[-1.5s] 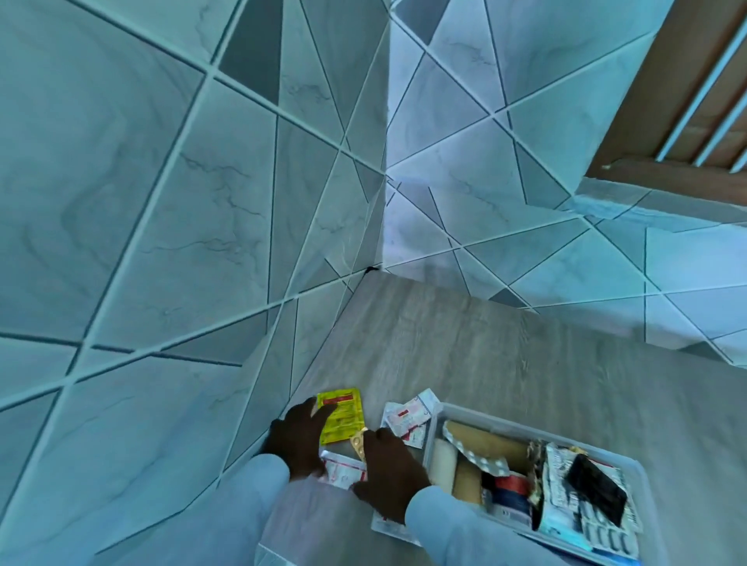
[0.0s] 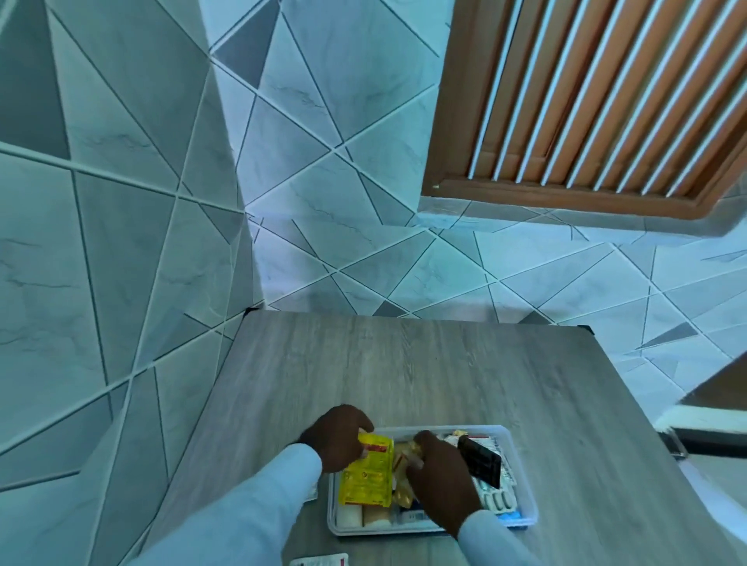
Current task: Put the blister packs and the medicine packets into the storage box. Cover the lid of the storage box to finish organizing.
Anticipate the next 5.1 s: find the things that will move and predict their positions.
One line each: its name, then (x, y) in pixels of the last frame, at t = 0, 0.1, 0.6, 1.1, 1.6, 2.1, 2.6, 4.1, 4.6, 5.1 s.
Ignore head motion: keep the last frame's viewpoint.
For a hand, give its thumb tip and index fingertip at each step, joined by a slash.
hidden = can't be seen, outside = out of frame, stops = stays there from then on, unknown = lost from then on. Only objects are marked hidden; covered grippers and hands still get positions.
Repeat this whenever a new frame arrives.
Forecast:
bunch of white and red blister packs: hidden hidden hidden (306, 456) (290, 484) (271, 431) (480, 428) stops
white medicine packet: (320, 561) (320, 561) (320, 561) (320, 561) (324, 510) (328, 454) (461, 457) stops
clear plastic storage box: (431, 481) (431, 481) (431, 481) (431, 481) (431, 481) (431, 481) (431, 481) (509, 448) (491, 433) (439, 435)
dark grey box lid: hidden hidden hidden hidden hidden hidden hidden (429, 491) (402, 479) (269, 386)
left hand: (367, 448)/(372, 423) (360, 457)/(366, 427) (345, 439)/(347, 430) (306, 487)/(299, 436) (287, 507)/(282, 459) (281, 451)/(286, 429) (356, 465)/(354, 443) (335, 472)/(323, 467) (316, 472)/(295, 452) (273, 309)/(244, 325)
right hand: (412, 461)/(411, 443) (415, 464)/(407, 444) (412, 460)/(402, 447) (305, 518)/(298, 502) (300, 551)/(296, 535) (338, 435)/(334, 443) (464, 441)/(458, 433) (612, 483)/(607, 483) (582, 455)/(580, 453) (519, 448)/(511, 446)

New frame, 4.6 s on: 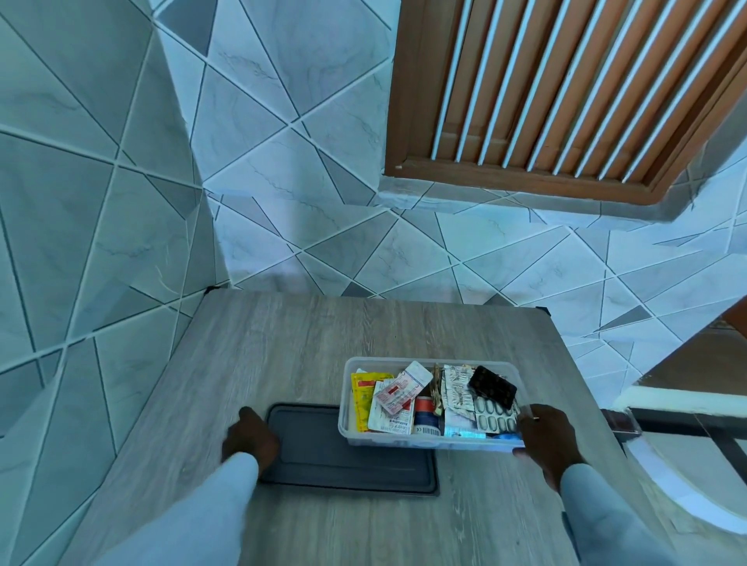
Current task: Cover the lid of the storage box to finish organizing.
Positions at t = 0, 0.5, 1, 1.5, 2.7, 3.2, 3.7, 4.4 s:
clear plastic storage box: (433, 404) (385, 406) (378, 420) (378, 420) (378, 420) hidden hidden hidden
dark grey box lid: (349, 449) (207, 355) (346, 364) (367, 387) (372, 399) stops
left hand: (263, 442)/(244, 423) (211, 279)/(182, 295) (381, 338)/(358, 329) (334, 348)/(332, 346) (291, 381)/(289, 375) (331, 383)/(322, 356) (381, 398)/(371, 364) (339, 391)/(324, 360)
right hand: (517, 424)/(516, 422) (462, 419)/(455, 417) (391, 332)/(382, 348) (435, 360)/(429, 376) (451, 380)/(449, 384) (410, 379)/(424, 360) (394, 387)/(407, 359) (397, 383)/(413, 358)

